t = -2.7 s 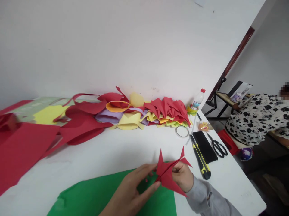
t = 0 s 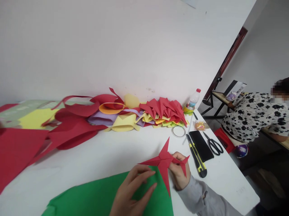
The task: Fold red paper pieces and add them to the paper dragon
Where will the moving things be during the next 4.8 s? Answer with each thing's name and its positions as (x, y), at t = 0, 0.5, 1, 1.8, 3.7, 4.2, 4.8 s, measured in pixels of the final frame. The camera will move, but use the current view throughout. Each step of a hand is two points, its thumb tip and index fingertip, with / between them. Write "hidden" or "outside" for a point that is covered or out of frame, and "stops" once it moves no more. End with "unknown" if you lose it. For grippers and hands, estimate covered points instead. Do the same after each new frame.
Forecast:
red folded origami figure: (165, 161) (162, 175) (162, 175) (163, 168) (164, 168) (160, 172) (162, 168)
left hand: (153, 181)/(156, 176) (155, 182)/(158, 166) (161, 184)/(164, 175) (154, 177)/(152, 165) (153, 181)/(152, 176) (161, 182)/(158, 187) (156, 174)/(155, 180)
right hand: (165, 163)/(170, 165) (159, 174)/(168, 176) (159, 177)/(158, 180) (161, 166)/(166, 167) unknown

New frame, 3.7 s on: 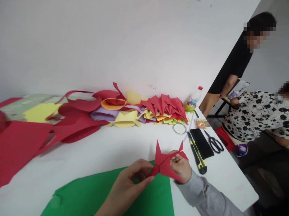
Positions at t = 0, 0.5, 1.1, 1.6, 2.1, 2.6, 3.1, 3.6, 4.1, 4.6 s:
red folded origami figure: (164, 164) (161, 168) (163, 164) (161, 172) (153, 182) (149, 184) (155, 181) (157, 177) (148, 168) (148, 168)
left hand: (154, 176)/(153, 171) (162, 177)/(159, 181) (157, 169)/(156, 175) (156, 171)/(157, 167) (151, 166)/(152, 170) (154, 164)/(153, 168) (156, 170)/(152, 171) (158, 184)/(157, 173) (150, 171)/(150, 167) (150, 170)/(151, 167)

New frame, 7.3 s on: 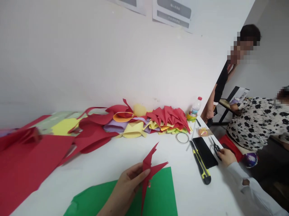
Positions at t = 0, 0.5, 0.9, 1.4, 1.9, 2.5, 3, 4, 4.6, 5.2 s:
red folded origami figure: (149, 168) (126, 162) (131, 162) (135, 164) (135, 165) (135, 164) (135, 165) (135, 165) (135, 170) (135, 170)
black scissors: (217, 149) (173, 174) (172, 178) (171, 183) (171, 182) (171, 183) (171, 184) (172, 183) (170, 189) (169, 189)
left hand: (154, 169)/(154, 169) (127, 162)/(130, 155) (133, 160)/(136, 156) (138, 164)/(140, 161) (138, 164)/(140, 162) (138, 164)/(140, 162) (138, 165)/(139, 162) (137, 164)/(138, 161) (135, 171)/(138, 166) (135, 171)/(138, 166)
right hand: (216, 150)/(221, 153) (184, 183)/(166, 191) unknown

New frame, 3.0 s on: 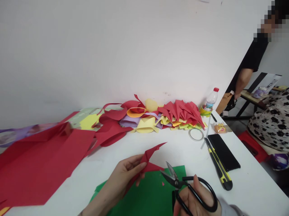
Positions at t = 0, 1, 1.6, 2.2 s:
black scissors: (186, 189) (187, 188) (184, 196) (183, 196)
left hand: (150, 163)/(152, 158) (149, 163)/(151, 158) (148, 169)/(151, 162) (148, 169)/(151, 163)
right hand: (197, 169)/outside (194, 168)/outside (186, 180)/outside (183, 187)/outside

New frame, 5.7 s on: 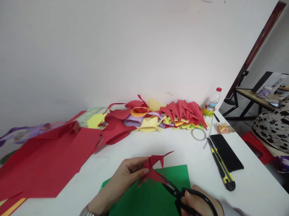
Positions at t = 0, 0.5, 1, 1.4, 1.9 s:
red folded origami figure: (152, 167) (146, 164) (152, 161) stops
black scissors: (184, 198) (184, 198) (190, 192) stops
left hand: (151, 169)/(156, 162) (147, 164)/(148, 159) (155, 159)/(156, 159) stops
right hand: (184, 189)/outside (190, 195)/outside (188, 173)/outside (190, 171)/outside (188, 170)/outside

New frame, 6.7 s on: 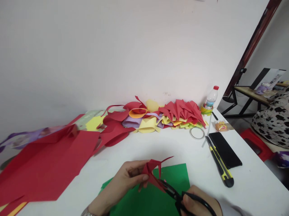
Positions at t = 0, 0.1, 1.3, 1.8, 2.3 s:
red folded origami figure: (152, 172) (152, 172) (152, 159) (160, 172) (166, 175)
black scissors: (182, 200) (195, 189) (244, 150) (245, 157) (245, 157)
left hand: (151, 176)/(156, 167) (151, 176)/(156, 168) (155, 161)/(158, 158) (162, 168)/(166, 167) (163, 168)/(173, 167)

